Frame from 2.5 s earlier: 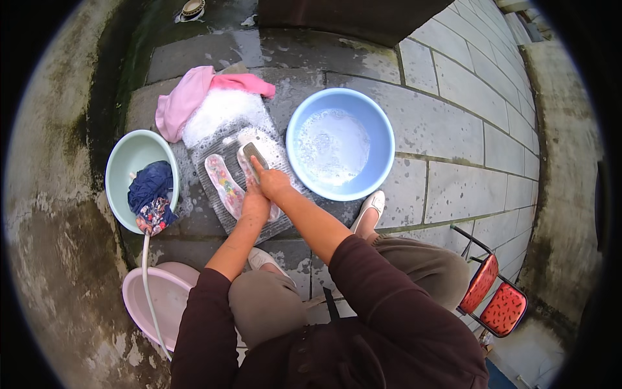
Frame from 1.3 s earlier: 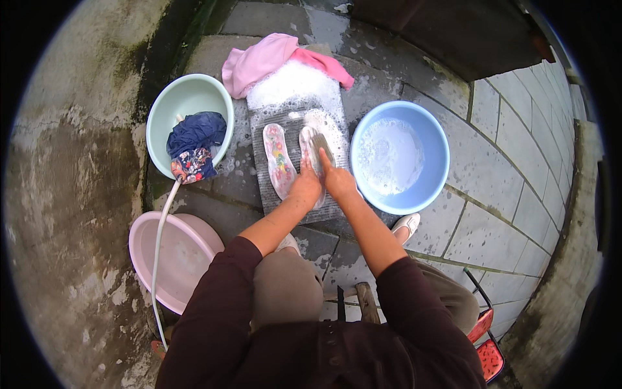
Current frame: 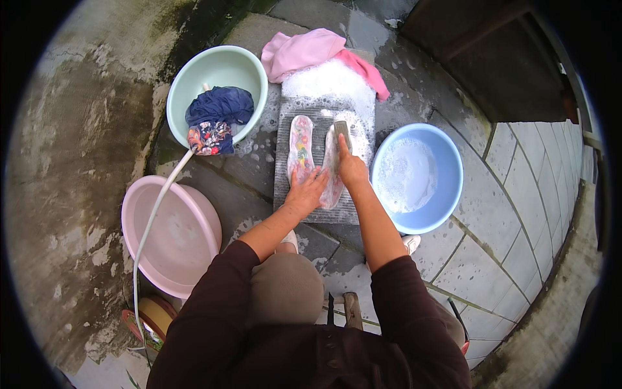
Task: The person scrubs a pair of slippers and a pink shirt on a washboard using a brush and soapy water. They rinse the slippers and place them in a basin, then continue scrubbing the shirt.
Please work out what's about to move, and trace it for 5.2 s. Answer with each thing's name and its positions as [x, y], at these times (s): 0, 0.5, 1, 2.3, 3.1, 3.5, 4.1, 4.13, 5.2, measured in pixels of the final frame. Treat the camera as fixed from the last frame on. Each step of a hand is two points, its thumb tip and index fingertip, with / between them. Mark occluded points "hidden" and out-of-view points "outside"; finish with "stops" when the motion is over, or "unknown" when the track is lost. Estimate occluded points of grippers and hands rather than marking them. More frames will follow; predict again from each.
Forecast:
floral slipper insole: [301, 153] [301, 154] [295, 152] hidden [299, 159] [304, 175] [311, 141] [311, 146] [304, 161]
floral slipper insole: [331, 167] [330, 169] [326, 159] hidden [329, 169] [325, 173] [349, 149] [347, 150] [332, 163]
scrubbing brush: [342, 138] [332, 137] [321, 163] [329, 146] [356, 131] [337, 140] [376, 138] [370, 140] [333, 184]
right hand: [342, 157]/[343, 135] [332, 156]/[333, 134] [324, 184]/[320, 160] [334, 168]/[330, 145] [346, 150]/[367, 135] [331, 160]/[338, 155] [351, 160]/[353, 158] [348, 167]/[349, 164] [337, 207]/[336, 187]

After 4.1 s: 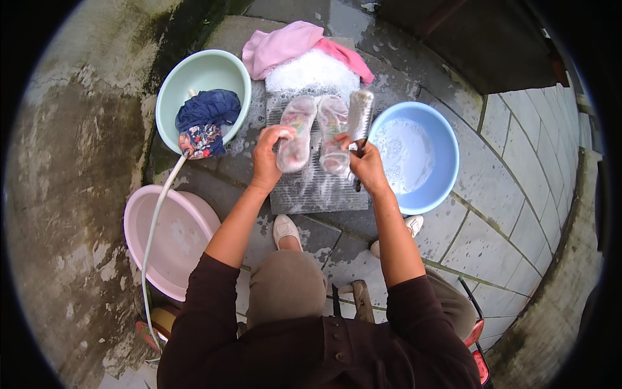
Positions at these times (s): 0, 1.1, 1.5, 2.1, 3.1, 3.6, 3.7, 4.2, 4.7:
floral slipper insole: [296, 133] [294, 153] [293, 151] [300, 151] [293, 154] [290, 153] [292, 150] stops
floral slipper insole: [334, 134] [323, 150] [322, 148] [329, 154] [312, 143] stops
scrubbing brush: [360, 123] [329, 172] [329, 173] [332, 134] [308, 141] [309, 171] [305, 151] [290, 132] [298, 124]
left hand: [289, 144]/[289, 136] [322, 201]/[317, 176] [320, 198]/[316, 175] [325, 195]/[324, 174] [304, 196]/[299, 173] [299, 191]/[299, 175] [302, 189]/[302, 173] [306, 189]/[303, 173] [306, 193]/[305, 176]
right hand: [341, 152]/[341, 149] [336, 194]/[333, 174] [335, 192]/[332, 172] [336, 152]/[333, 131] [321, 162]/[310, 142] [322, 192]/[310, 173] [317, 171]/[307, 151] [303, 157]/[290, 134] [308, 149]/[298, 125]

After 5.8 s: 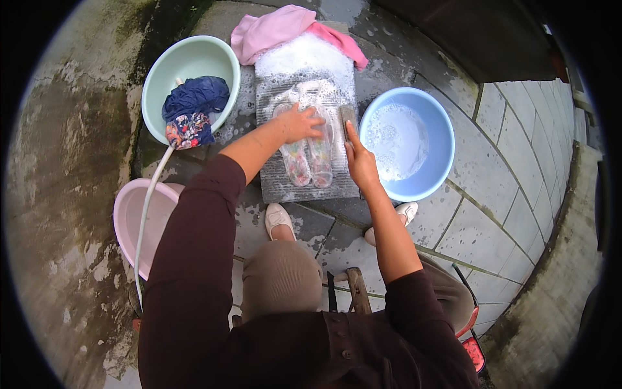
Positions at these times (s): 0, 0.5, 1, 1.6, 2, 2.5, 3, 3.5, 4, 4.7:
floral slipper insole: [294, 153] [284, 141] [326, 166] stops
floral slipper insole: [319, 151] [313, 155] [307, 149] [304, 151] [301, 152] [298, 151] [298, 156] [303, 160] stops
scrubbing brush: [348, 123] [346, 154] [327, 162] [326, 165] [324, 165] [308, 159] [303, 130] [341, 115] stops
left hand: [300, 134]/[322, 134] [295, 165]/[281, 149] [310, 192]/[301, 161] [308, 203]/[318, 179] [306, 202]/[318, 178] [304, 194]/[315, 179] [310, 194]/[320, 179] [194, 221]/[197, 221] [174, 214]/[181, 209] [342, 148]/[335, 125]
right hand: [346, 146]/[350, 123] [342, 176]/[348, 153] [327, 186]/[329, 165] [335, 192]/[329, 167] [332, 190]/[326, 167] [316, 180]/[309, 157] [310, 153]/[304, 130] [312, 161]/[307, 155] [270, 180]/[260, 183] [334, 121]/[316, 117]

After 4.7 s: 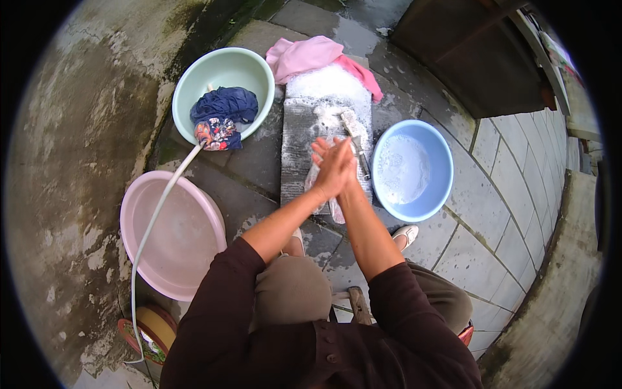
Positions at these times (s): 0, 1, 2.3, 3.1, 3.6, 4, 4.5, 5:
floral slipper insole: [336, 206] [336, 206] [326, 199] [223, 76] stops
floral slipper insole: [313, 178] [313, 178] [324, 180] [209, 119] hidden hidden hidden hidden
left hand: [357, 164]/[350, 145] [197, 203]/[205, 204] [319, 184]/[314, 189] [186, 192]/[184, 176] [169, 272]/[169, 253] [197, 289]/[195, 260] [226, 306]/[226, 280] [330, 362]/[333, 355]
right hand: [349, 141]/[332, 137] [354, 186]/[354, 183] [327, 184]/[326, 183] [520, 216]/[512, 186] [385, 356]/[380, 354] [344, 373]/[329, 372] [339, 367]/[328, 365] [340, 364]/[330, 363]

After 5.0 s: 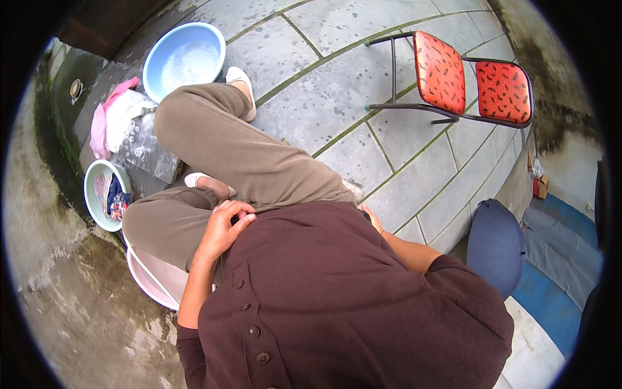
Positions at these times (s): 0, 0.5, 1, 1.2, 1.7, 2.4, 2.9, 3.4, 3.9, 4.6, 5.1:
left hand: [251, 220]/[248, 212] [239, 231]/[238, 225] [256, 220]/[257, 209] [280, 202]/[277, 180] [284, 190]/[279, 178] [230, 224]/[230, 210] [274, 204]/[267, 193] [356, 202]/[353, 189] [254, 293]/[254, 294] [264, 295]/[266, 298] [251, 299]/[249, 297]
right hand: [362, 204]/[351, 213] [373, 173]/[362, 191] [355, 134]/[350, 164] [316, 118]/[327, 152] [365, 181]/[353, 195] [307, 156]/[302, 166] [363, 168]/[353, 171] [378, 207]/[375, 209] [329, 140]/[334, 142] [261, 234]/[249, 238] [257, 222]/[253, 218]

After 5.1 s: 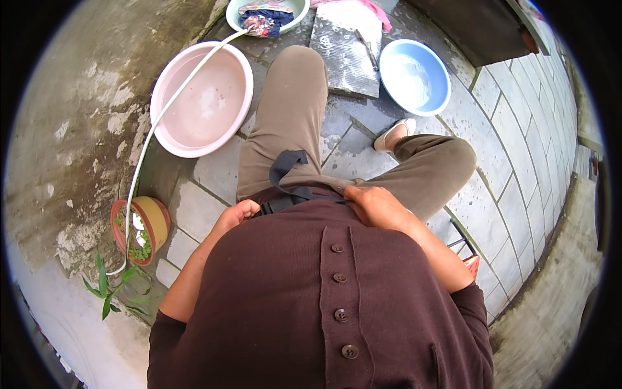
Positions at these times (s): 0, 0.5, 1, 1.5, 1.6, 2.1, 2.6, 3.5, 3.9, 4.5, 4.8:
pink shirt: [367, 7] [367, 7] [367, 7] [367, 7] [367, 7] [367, 7] [367, 7] outside [340, 2] [337, 44] [331, 49]
left hand: [263, 224]/[260, 219] [231, 261]/[237, 252] [259, 209]/[265, 209] [284, 194]/[295, 185] [283, 198]/[296, 187] [235, 131]/[244, 122] [313, 32]/[312, 28] [318, 70]/[329, 59] [319, 73]/[328, 58] [333, 78]/[325, 71] [322, 78]/[313, 72]
right hand: [352, 207]/[353, 201] [381, 257]/[381, 252] [386, 248]/[386, 242] [354, 192]/[355, 186] [352, 192]/[354, 187] [439, 94]/[424, 106] [403, 31]/[403, 35] [335, 4]/outside [328, 31]/[331, 32] [372, 67]/[376, 57] [368, 66]/[371, 59]

